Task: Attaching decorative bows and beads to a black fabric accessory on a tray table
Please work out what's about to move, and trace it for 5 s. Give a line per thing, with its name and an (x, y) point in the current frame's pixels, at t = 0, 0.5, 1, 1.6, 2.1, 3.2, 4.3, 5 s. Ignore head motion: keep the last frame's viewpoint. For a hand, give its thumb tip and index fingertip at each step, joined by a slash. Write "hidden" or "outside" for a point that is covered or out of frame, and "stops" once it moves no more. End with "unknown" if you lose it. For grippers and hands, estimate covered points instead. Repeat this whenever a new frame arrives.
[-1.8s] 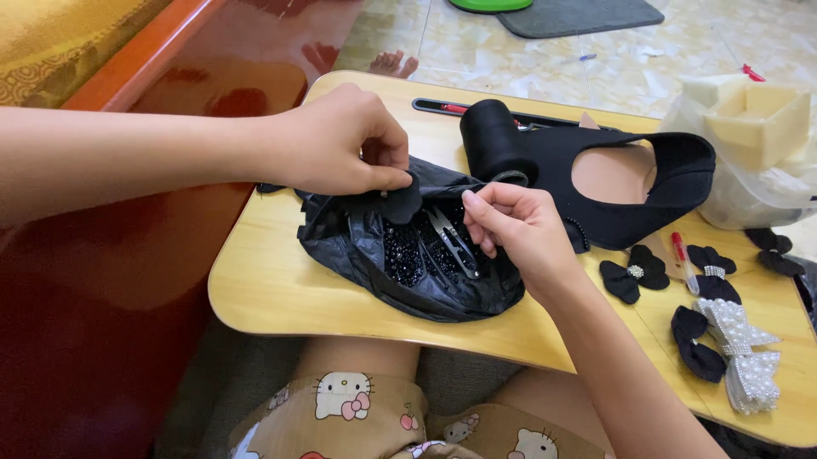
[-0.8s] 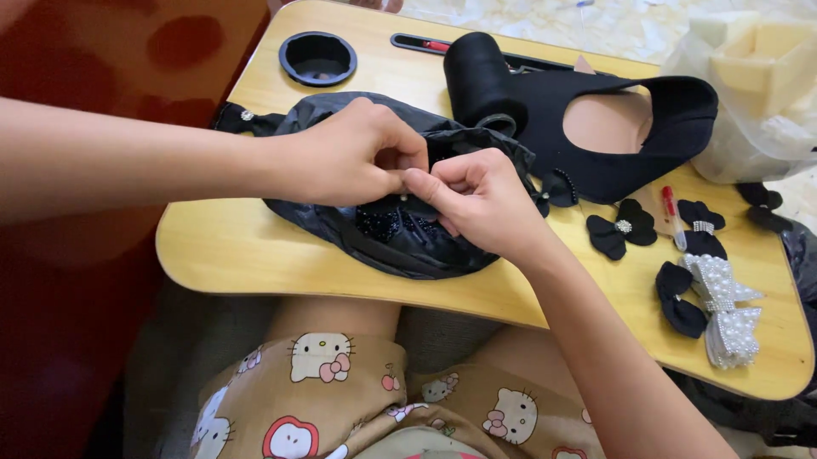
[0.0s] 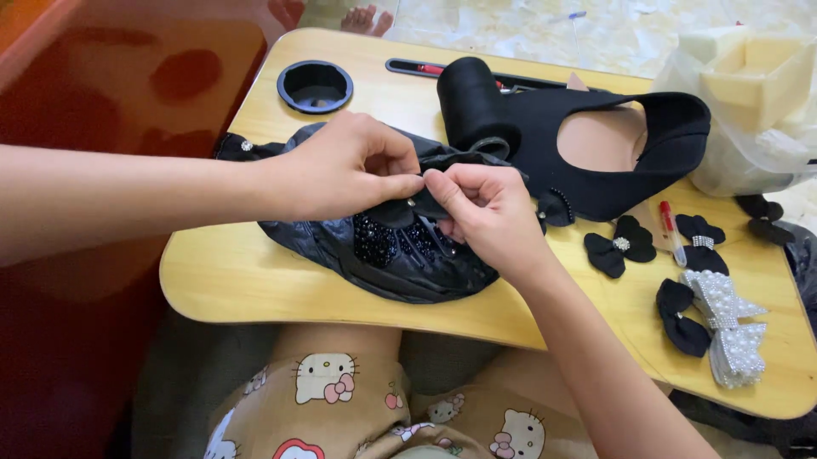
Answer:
black fabric bow with a small silver bead: (414, 204) (401, 201) (412, 188) (413, 176) (436, 170) (416, 174) (412, 165) (419, 160)
left hand: (412, 188)/(408, 196) (406, 182)/(403, 190) (409, 188)/(403, 202) (412, 192)/(408, 199) (354, 206)/(356, 198) (361, 174)/(362, 181) (411, 194)/(409, 192) (421, 184)/(415, 187)
right hand: (433, 174)/(434, 211) (419, 200)/(418, 198) (434, 179)/(438, 183) (436, 152)/(442, 120) (458, 166)/(457, 172) (434, 173)/(433, 179) (423, 169)/(425, 174) (431, 157)/(437, 173)

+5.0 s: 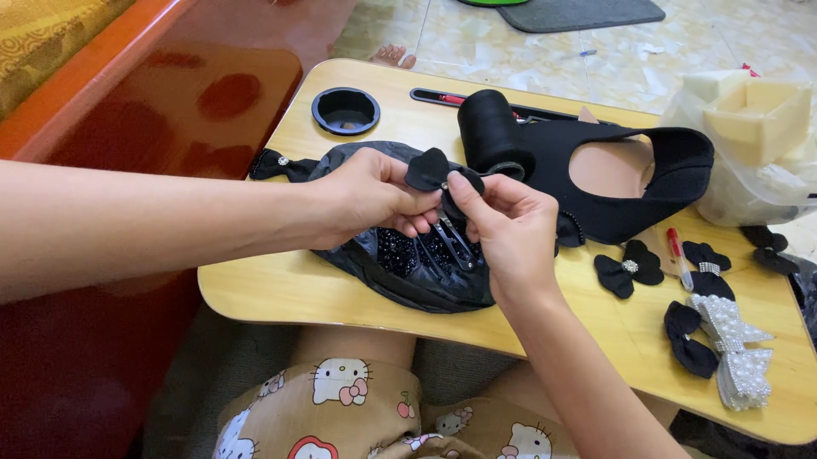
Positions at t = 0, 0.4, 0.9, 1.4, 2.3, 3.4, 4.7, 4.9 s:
black fabric bow with a small silver bead: (442, 180) (476, 168) (487, 165) (463, 180) (434, 202) (487, 170) (504, 170) (481, 175)
left hand: (442, 202)/(436, 204) (369, 209)/(365, 224) (486, 193)/(468, 192) (452, 183)/(448, 197) (362, 206)/(351, 217) (458, 200)/(467, 192) (477, 179)/(466, 182) (459, 194)/(465, 186)
right hand: (453, 178)/(458, 192) (489, 163)/(491, 179) (501, 157)/(503, 174) (470, 176)/(472, 185) (449, 191)/(447, 200) (483, 169)/(480, 179) (502, 158)/(504, 164) (475, 173)/(478, 178)

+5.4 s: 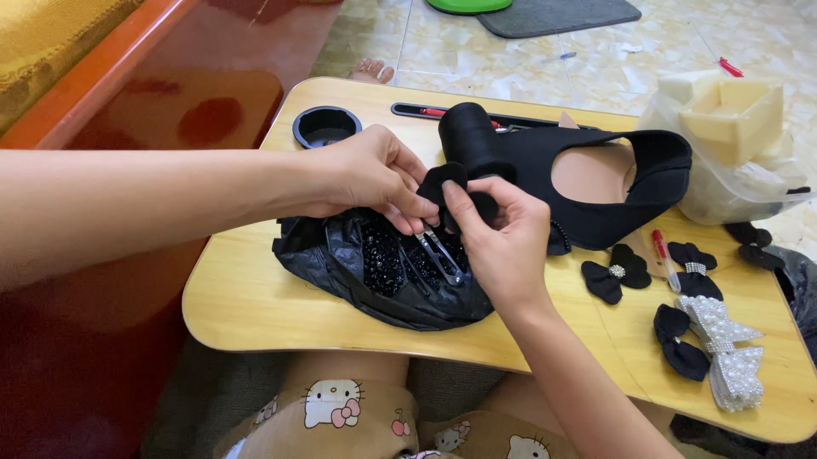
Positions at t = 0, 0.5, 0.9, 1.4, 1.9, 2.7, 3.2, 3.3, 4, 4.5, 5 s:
black fabric bow with a small silver bead: (454, 190) (482, 186) (486, 185) (463, 192) (454, 200) (439, 209) (367, 221) (384, 218) (450, 199) (471, 192) (433, 221)
sewing needle with black thread: hidden hidden hidden hidden hidden hidden (471, 195) (465, 193) hidden hidden (454, 187)
left hand: (428, 215)/(431, 201) (343, 236)/(353, 237) (402, 201)/(406, 207) (443, 206)/(442, 209) (387, 213)/(389, 224) (431, 218)/(426, 233) (351, 222)/(340, 242) (369, 216)/(359, 234) (435, 206)/(432, 221) (433, 206)/(423, 219) (443, 198)/(439, 201)
right hand: (453, 189)/(456, 196) (483, 178)/(488, 187) (483, 177)/(486, 186) (456, 188)/(463, 194) (465, 186)/(457, 203) (444, 197)/(451, 204) (481, 172)/(478, 195) (475, 177)/(471, 194) (454, 193)/(447, 201) (478, 183)/(476, 191) (439, 217)/(436, 221)

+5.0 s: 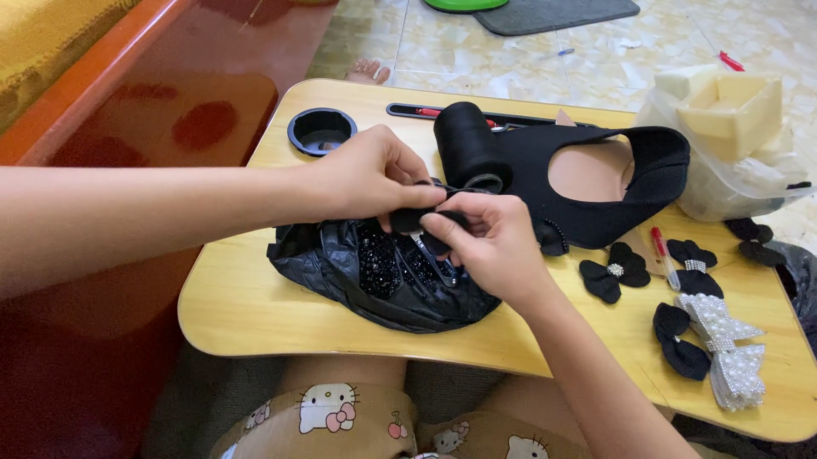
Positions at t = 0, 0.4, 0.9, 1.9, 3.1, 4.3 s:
black fabric bow with a small silver bead: (426, 223) (413, 227) (420, 226) (415, 227) (406, 239) (411, 238)
sewing needle with black thread: (447, 189) (431, 192) hidden hidden hidden hidden
left hand: (436, 200)/(432, 203) (427, 182)/(425, 184) (381, 177)/(372, 183) (407, 164)/(409, 185) (407, 206)/(403, 211) (355, 257)/(353, 262)
right hand: (432, 219)/(429, 223) (424, 231)/(422, 233) (427, 234)/(428, 240) (425, 231)/(426, 232) (416, 236)/(417, 236) (423, 236)/(423, 238)

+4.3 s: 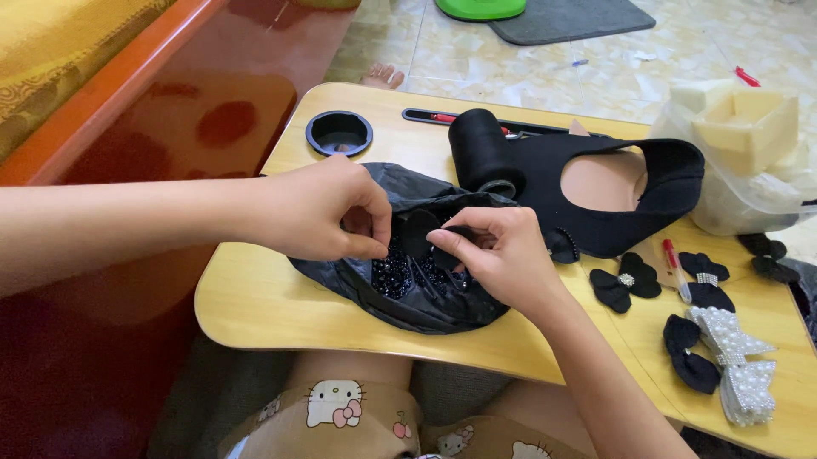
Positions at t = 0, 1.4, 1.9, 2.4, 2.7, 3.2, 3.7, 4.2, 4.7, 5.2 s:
black fabric bow with a small silver bead: (428, 237) (432, 235) (422, 240) (436, 235) (422, 241) (416, 245) (466, 202) (482, 179) (480, 199) (471, 201)
left hand: (374, 253)/(371, 258) (388, 238)/(385, 237) (322, 222)/(323, 229) (302, 231)/(301, 236) (345, 250)/(339, 247) (401, 248)/(386, 251) (442, 172)/(431, 205) (450, 159)/(455, 179) (452, 181)/(449, 206) (446, 203)/(446, 213)
right hand: (440, 236)/(440, 237) (445, 235)/(444, 238) (433, 242)/(434, 241) (443, 237)/(444, 236) (432, 243)/(433, 242) (424, 240)/(424, 243) (477, 200)/(471, 206) (520, 155)/(490, 177) (488, 189)/(488, 189) (533, 165)/(533, 160)

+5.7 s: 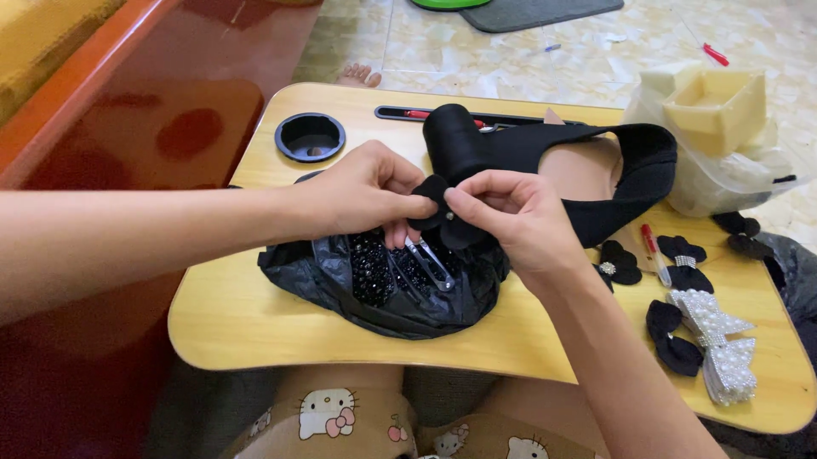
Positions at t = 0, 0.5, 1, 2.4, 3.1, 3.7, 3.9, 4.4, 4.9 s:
black fabric bow with a small silver bead: (449, 214) (451, 217) (443, 217) (434, 228) (412, 203) (337, 215) (360, 216) (433, 222) (428, 232)
left hand: (426, 216)/(427, 222) (427, 217)/(428, 224) (416, 209)/(419, 218) (432, 204)/(436, 207) (411, 182)/(414, 180) (331, 191)/(328, 205) (352, 193)/(347, 202) (439, 196)/(431, 200) (423, 203)/(424, 211)
right hand: (448, 200)/(450, 199) (460, 195)/(459, 197) (497, 182)/(500, 195) (433, 209)/(443, 219) (500, 162)/(496, 169) (453, 190)/(454, 229) (455, 187)/(454, 225) (429, 216)/(439, 220) (438, 214)/(435, 222)

